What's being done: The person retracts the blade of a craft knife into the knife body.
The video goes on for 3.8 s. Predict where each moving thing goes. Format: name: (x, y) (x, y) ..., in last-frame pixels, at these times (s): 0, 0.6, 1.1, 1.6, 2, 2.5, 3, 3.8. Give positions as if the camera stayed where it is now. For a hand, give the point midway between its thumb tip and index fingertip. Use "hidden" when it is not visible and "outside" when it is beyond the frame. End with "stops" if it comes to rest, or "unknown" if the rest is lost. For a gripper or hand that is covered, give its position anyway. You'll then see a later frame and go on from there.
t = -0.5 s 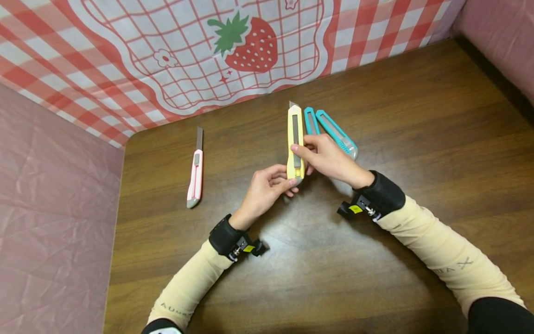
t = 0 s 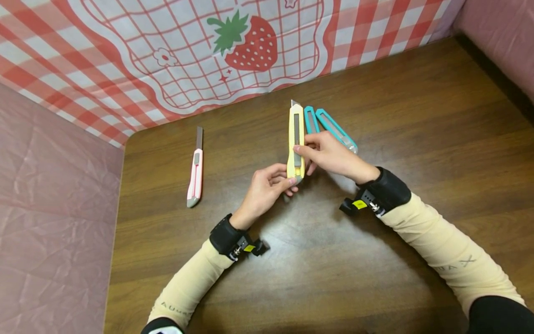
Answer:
yellow craft knife: (297, 143) (297, 145) (297, 145) (295, 144) (295, 146) (294, 146) (296, 146) (294, 132)
right hand: (300, 153) (299, 155) (298, 156) (297, 158) (297, 159) (298, 157) (300, 150) (299, 137)

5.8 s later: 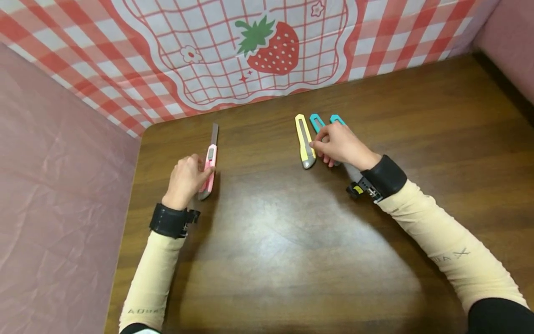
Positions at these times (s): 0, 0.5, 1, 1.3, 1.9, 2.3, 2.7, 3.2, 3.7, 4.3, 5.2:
pink craft knife: (209, 170) (209, 171) (246, 166) (283, 168) (310, 159) (319, 155) stops
left hand: (216, 168) (218, 175) (252, 170) (286, 173) (314, 167) (322, 182) (322, 188) (326, 186) stops
right hand: (317, 147) (310, 154) (302, 155) (302, 150) (317, 140) (325, 135) stops

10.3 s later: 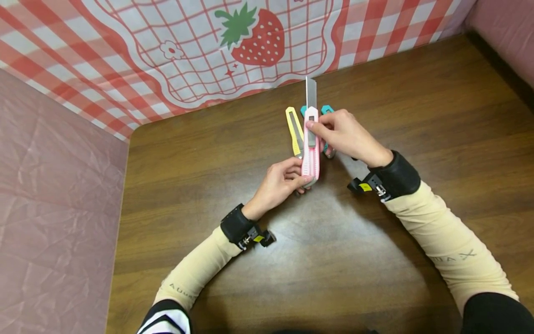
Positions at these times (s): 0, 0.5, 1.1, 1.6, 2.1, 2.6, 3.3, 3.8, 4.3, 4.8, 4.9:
right hand: (316, 133) (315, 135) (315, 138) (312, 138) (311, 137) (310, 137) (309, 140) stops

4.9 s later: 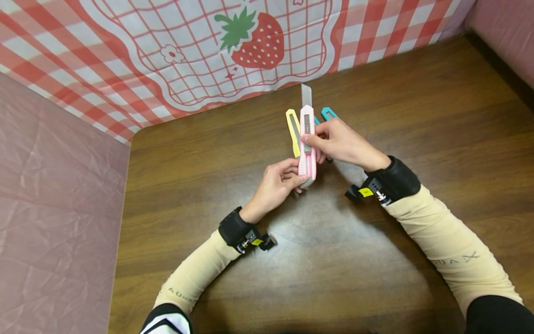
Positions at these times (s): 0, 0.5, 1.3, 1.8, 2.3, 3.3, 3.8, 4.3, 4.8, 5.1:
pink craft knife: (308, 146) (308, 147) (305, 145) (305, 143) (305, 142) (307, 138) (307, 140) (306, 140) (304, 135) (303, 132)

